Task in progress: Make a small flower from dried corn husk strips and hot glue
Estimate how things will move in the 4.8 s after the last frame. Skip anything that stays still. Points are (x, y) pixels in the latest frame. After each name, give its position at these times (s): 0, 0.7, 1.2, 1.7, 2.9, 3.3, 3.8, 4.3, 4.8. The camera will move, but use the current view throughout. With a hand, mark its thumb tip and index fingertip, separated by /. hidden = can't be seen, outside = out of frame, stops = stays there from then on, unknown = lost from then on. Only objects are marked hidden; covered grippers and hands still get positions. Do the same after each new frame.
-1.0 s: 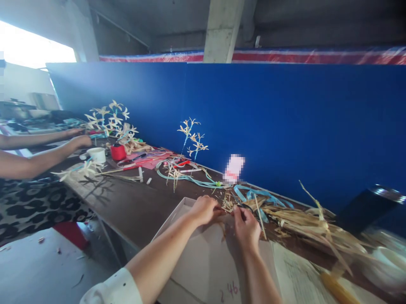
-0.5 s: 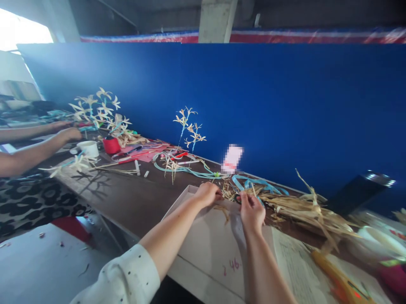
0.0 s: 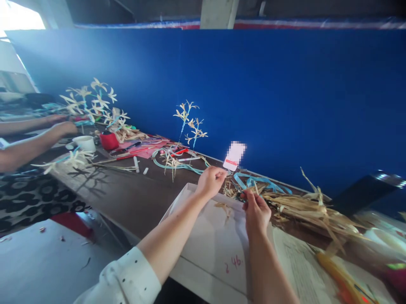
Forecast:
thin flower stem piece: (226, 173) (240, 195) (238, 193) (240, 193) (235, 192) (221, 183) (222, 183) (226, 185) (228, 186)
left hand: (224, 175)/(226, 174) (241, 196)/(239, 197) (237, 193)/(234, 197) (239, 196)/(238, 197) (231, 191)/(232, 193) (221, 184)/(222, 185) (222, 185)/(223, 186) (226, 185)/(226, 187) (226, 186)/(227, 188)
right hand: (249, 190)/(245, 192) (248, 191)/(244, 190) (256, 190)/(245, 188) (245, 191)/(243, 194) (245, 192)/(241, 195) (277, 192)/(274, 192) (291, 196)/(289, 196) unknown

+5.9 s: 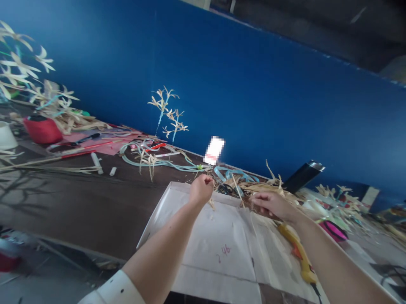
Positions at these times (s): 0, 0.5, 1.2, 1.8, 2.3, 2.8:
small corn husk scrap: (251, 203) (238, 214) stops
right hand: (252, 201)/(251, 200) (251, 196)/(248, 193) (265, 185)/(262, 184) (249, 193)/(246, 188) (248, 187)/(246, 187) (240, 187)/(240, 189)

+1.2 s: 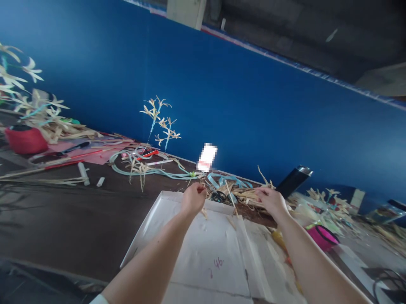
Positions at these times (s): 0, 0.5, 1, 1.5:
left hand: (205, 190)/(205, 192) (207, 190)/(207, 192) (201, 183)/(201, 185) (201, 183)/(201, 184)
right hand: (257, 191)/(254, 190) (243, 200)/(239, 195) (241, 194)/(239, 194) (233, 194)/(233, 196)

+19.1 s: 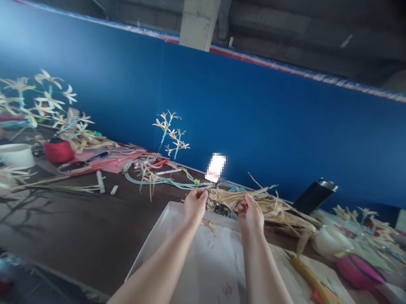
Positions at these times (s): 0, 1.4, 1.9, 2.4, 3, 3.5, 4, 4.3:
thin flower stem piece: (206, 193) (216, 214) (211, 196) (216, 204) (217, 205) (198, 192) (207, 189) (209, 192)
long wide corn husk: (244, 197) (245, 200) (241, 199) (226, 202) hidden hidden hidden hidden
short corn husk strip: (188, 174) (188, 174) (188, 174) (188, 174) (188, 174) (189, 173) (202, 159) (222, 188)
left hand: (207, 192)/(207, 194) (214, 222)/(219, 221) (213, 196)/(212, 199) (220, 206)/(218, 206) (216, 207)/(216, 211) (204, 198)/(206, 197) (205, 192)/(206, 193) (209, 192)/(210, 195)
right hand: (247, 193)/(251, 198) (253, 197)/(255, 199) (247, 196)/(247, 197) (230, 199)/(227, 197) (220, 177)/(219, 177) (187, 176)/(189, 175) (200, 166)/(204, 167) (219, 200)/(223, 201)

